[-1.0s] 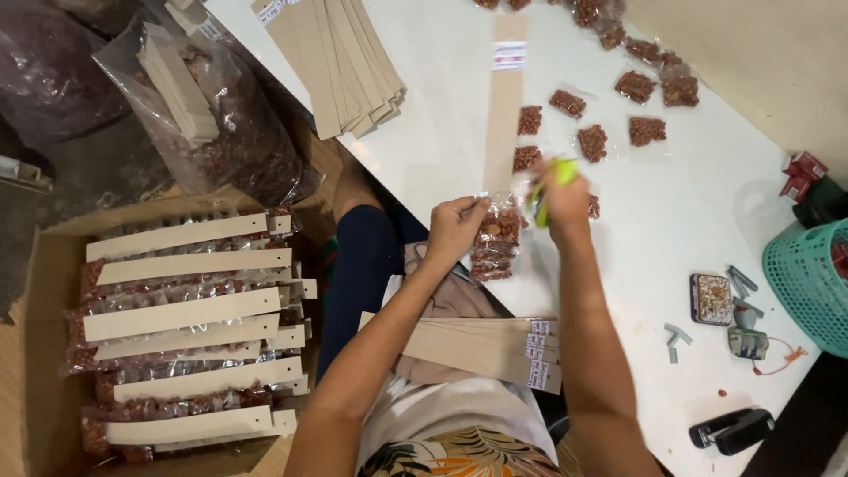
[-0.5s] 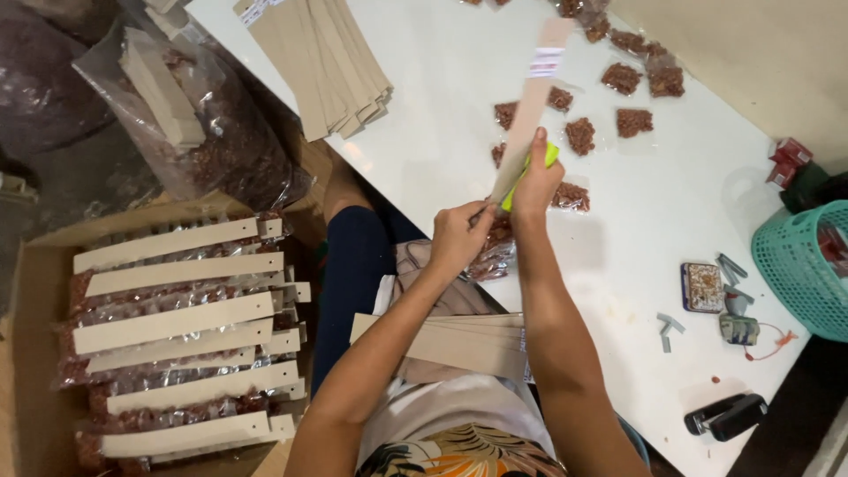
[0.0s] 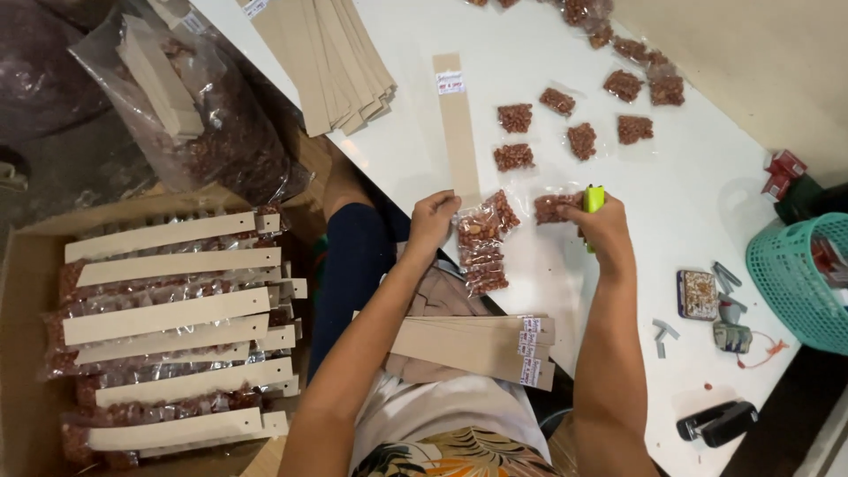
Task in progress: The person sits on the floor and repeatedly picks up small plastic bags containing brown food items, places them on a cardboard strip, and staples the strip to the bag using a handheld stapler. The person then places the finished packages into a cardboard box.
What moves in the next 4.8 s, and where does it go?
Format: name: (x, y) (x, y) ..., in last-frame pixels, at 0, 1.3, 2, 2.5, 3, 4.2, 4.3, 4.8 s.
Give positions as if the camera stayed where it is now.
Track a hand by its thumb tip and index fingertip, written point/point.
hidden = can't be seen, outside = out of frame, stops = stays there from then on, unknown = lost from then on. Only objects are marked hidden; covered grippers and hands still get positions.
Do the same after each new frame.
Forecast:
lime green stapler: (594, 207) (573, 231) (602, 224) (527, 184) (530, 178) (553, 183) (535, 179) (549, 166)
labeled cardboard strip with snack bags: (464, 175) (462, 174) (469, 175) (483, 173) (508, 175) (481, 180) (487, 181) (498, 183)
small bag of brown nuts: (556, 208) (571, 212) (558, 229) (487, 225) (500, 232) (488, 242) hidden hidden
left hand: (458, 197)/(459, 193) (464, 200)/(463, 205) (464, 196)/(466, 197) (475, 199)/(477, 200) (494, 209)/(496, 206) (463, 196)/(467, 189) (469, 195)/(473, 189) (489, 198)/(491, 195)
right hand: (558, 211)/(573, 204) (558, 240)/(580, 224) (574, 223)/(580, 217) (498, 198)/(502, 187) (542, 131)/(526, 147) (510, 201)/(521, 168) (503, 194)/(510, 166) (570, 122)/(544, 142)

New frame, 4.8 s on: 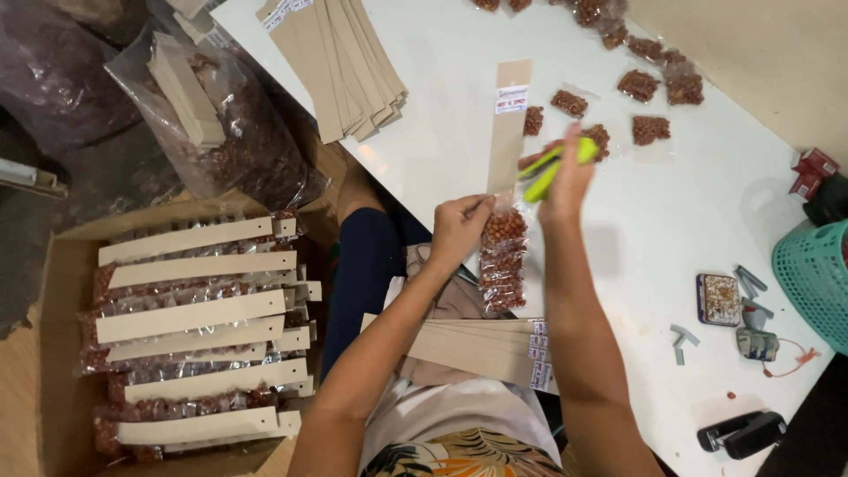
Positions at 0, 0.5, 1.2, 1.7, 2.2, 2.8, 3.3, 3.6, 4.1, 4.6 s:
lime green stapler: (554, 168) (527, 168) (565, 186) (555, 175) (548, 154) (612, 156) (544, 177) (554, 179) (549, 150) (639, 142)
labeled cardboard strip with snack bags: (504, 186) (506, 188) (492, 190) (502, 192) (520, 192) (487, 211) (506, 211) (510, 208) (521, 206) (494, 223)
small bag of brown nuts: (530, 164) (532, 195) (535, 236) (509, 218) (527, 208) (495, 208) hidden hidden hidden hidden
small bag of brown nuts: (598, 140) (598, 140) (598, 140) (598, 140) (598, 140) (581, 156) (508, 213) (512, 208) (522, 212) (495, 209)
left hand: (494, 200)/(497, 198) (497, 206)/(501, 204) (474, 198)/(480, 186) (492, 188)/(495, 189) (508, 191)/(511, 192) (474, 188)/(471, 188) (489, 181)/(492, 182) (500, 182)/(499, 181) (514, 183)/(519, 181) (479, 186)/(478, 188)
right hand: (574, 123)/(549, 144) (531, 119)/(520, 137) (526, 210)/(532, 195) (531, 167)/(541, 170) (555, 103)/(541, 128) (584, 164)/(595, 158) (514, 192)/(526, 153) (519, 187)/(536, 156) (565, 102)/(538, 123) (629, 147)/(654, 132)

